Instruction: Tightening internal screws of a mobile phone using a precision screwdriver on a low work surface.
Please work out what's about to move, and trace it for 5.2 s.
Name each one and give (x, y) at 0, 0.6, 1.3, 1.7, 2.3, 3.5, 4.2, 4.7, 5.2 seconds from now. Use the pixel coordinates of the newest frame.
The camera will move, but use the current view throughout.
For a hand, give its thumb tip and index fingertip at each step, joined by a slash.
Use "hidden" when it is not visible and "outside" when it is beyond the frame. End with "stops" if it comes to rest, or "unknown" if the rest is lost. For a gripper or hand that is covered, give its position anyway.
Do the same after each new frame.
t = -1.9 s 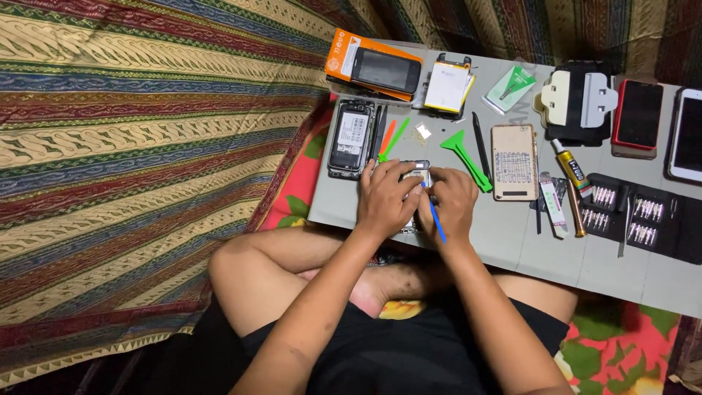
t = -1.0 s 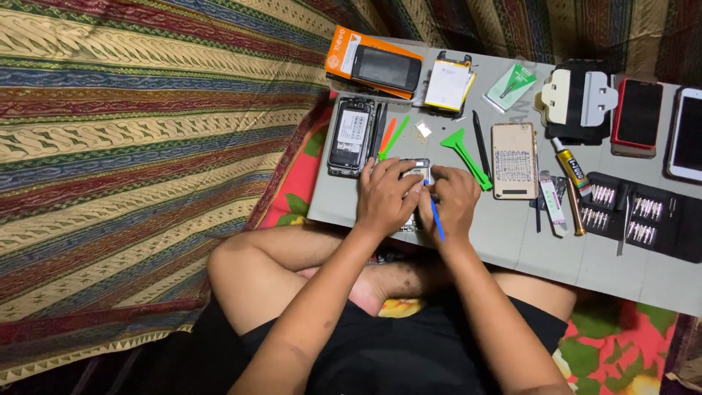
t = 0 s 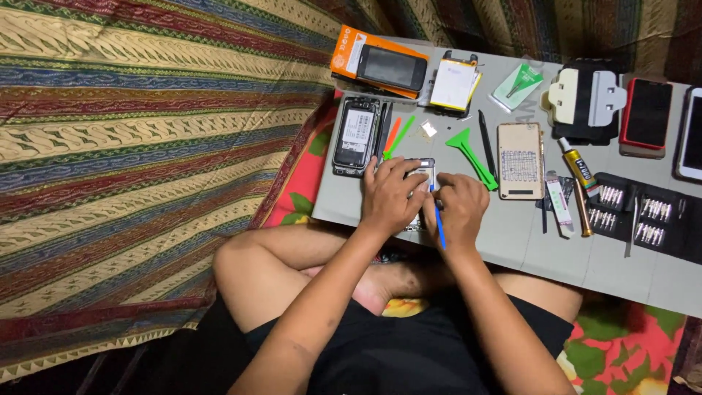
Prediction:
left hand: (426, 186)/(424, 179) (415, 183)/(423, 176) stops

